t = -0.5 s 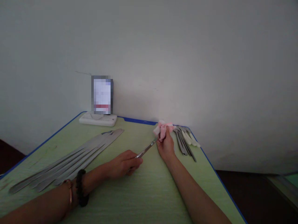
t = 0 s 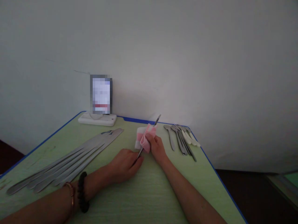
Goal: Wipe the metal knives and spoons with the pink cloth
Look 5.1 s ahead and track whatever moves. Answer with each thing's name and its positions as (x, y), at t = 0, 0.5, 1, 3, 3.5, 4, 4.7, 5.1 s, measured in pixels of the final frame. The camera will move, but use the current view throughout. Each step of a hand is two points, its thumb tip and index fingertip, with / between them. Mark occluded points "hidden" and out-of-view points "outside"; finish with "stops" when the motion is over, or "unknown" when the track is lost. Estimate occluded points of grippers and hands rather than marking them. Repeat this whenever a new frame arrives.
metal table knife: (146, 141) (149, 154) (150, 155) (151, 135) (145, 146) (146, 141) (147, 138) (149, 148)
pink cloth: (145, 137) (165, 130) (167, 131) (150, 133) (152, 131) (151, 132) (148, 133) (167, 128)
left hand: (143, 157)/(136, 166) (145, 169)/(132, 179) (146, 170)/(132, 178) (145, 148)/(144, 161) (141, 153)/(136, 163) (140, 150)/(140, 153) (139, 151)/(138, 154) (141, 154)/(140, 161)
right hand: (147, 133)/(147, 142) (168, 125)/(166, 126) (169, 126)/(168, 129) (152, 131)/(147, 135) (152, 129)/(151, 132) (152, 130)/(151, 138) (147, 132)/(148, 141) (169, 123)/(167, 132)

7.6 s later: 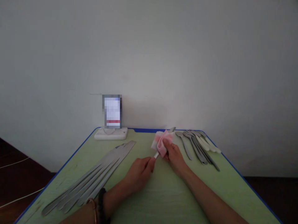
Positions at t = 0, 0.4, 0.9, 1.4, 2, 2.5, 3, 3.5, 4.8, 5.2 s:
metal table knife: (158, 153) (163, 157) (161, 141) (163, 141) (164, 140) (163, 140) (163, 143) (160, 141) stops
pink cloth: (162, 141) (168, 139) (157, 146) (158, 147) (157, 146) (157, 147) (161, 142) (157, 147) stops
left hand: (155, 158)/(151, 172) (161, 169)/(161, 176) (157, 160)/(157, 170) (158, 161)/(157, 173) (157, 158)/(155, 172) (158, 160)/(156, 174) (155, 162)/(157, 170) (159, 164)/(157, 172) (159, 165)/(155, 174) (159, 166)/(154, 175)
right hand: (163, 139)/(165, 149) (168, 136)/(167, 143) (157, 144)/(158, 154) (156, 146)/(157, 154) (156, 146)/(156, 155) (157, 144)/(157, 154) (162, 140)/(161, 149) (157, 144)/(158, 153) stops

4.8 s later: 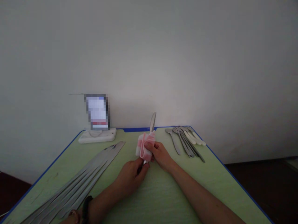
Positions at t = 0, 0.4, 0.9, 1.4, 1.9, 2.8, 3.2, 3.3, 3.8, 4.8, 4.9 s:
metal table knife: (149, 141) (148, 140) (151, 152) (151, 145) (154, 158) (153, 158) (151, 154) (155, 159) (151, 152) (154, 142) (151, 144)
pink cloth: (145, 146) (145, 145) (157, 137) (151, 141) (163, 136) (160, 135) (153, 138) (161, 135) (156, 137) (153, 137) (150, 138)
left hand: (148, 163)/(144, 172) (148, 164)/(144, 173) (147, 162)/(147, 172) (143, 153)/(146, 166) (150, 170)/(143, 183) (151, 173)/(145, 189) (150, 170)/(144, 186) (152, 174)/(146, 184) (148, 160)/(147, 170) (143, 151)/(142, 162) (144, 153)/(141, 162)
right hand: (145, 141)/(147, 152) (144, 142)/(147, 151) (157, 132)/(154, 139) (151, 144)/(151, 146) (164, 133)/(162, 132) (160, 131)/(155, 134) (154, 134)/(151, 139) (160, 130)/(157, 133) (155, 133)/(153, 134) (155, 136)/(151, 143) (152, 138)/(150, 144)

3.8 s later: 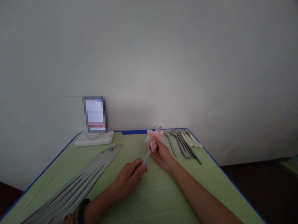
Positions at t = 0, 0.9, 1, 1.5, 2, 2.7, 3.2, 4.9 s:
metal table knife: (149, 154) (152, 144) (148, 146) (151, 154) (150, 149) (149, 143) (152, 144) (145, 155)
pink cloth: (153, 139) (151, 139) (148, 140) (154, 139) (149, 141) (145, 148) (148, 148) (147, 143)
left hand: (145, 162)/(144, 173) (140, 153)/(139, 164) (142, 155)/(138, 164) (148, 168)/(145, 176) (143, 166)/(142, 170) (145, 165)/(143, 176) (148, 164)/(147, 176) (149, 166)/(141, 179)
right hand: (152, 135)/(150, 136) (152, 138)/(148, 145) (150, 140)/(148, 147) (154, 135)/(152, 136) (148, 139)/(146, 143) (142, 149)/(142, 152) (147, 150)/(147, 154) (147, 140)/(145, 141)

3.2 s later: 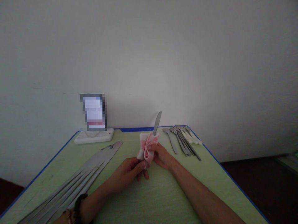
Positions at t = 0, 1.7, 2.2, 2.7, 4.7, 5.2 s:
metal table knife: (152, 142) (145, 153) (145, 158) (147, 162) (142, 164) (141, 164)
pink cloth: (148, 146) (147, 141) (152, 138) (160, 136) (156, 140) (149, 145)
left hand: (148, 162)/(147, 174) (149, 164)/(141, 177) (148, 165)/(139, 181) (148, 166)/(139, 179) stops
right hand: (147, 148)/(147, 152) (147, 138)/(145, 139) (151, 134)/(146, 141) (157, 132)/(152, 137) (157, 136)/(149, 147) (150, 137)/(144, 148)

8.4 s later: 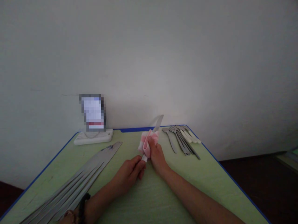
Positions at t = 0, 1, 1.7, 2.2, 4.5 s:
metal table knife: (150, 144) (148, 140) (147, 139) (146, 144) (149, 157)
pink cloth: (148, 142) (143, 145) (142, 146) (143, 146) hidden
left hand: (145, 160)/(141, 173) (145, 159)/(141, 175) (146, 160)/(140, 177) (147, 168)/(136, 179) (146, 163)/(139, 175)
right hand: (148, 136)/(147, 149) (143, 140)/(144, 152) stops

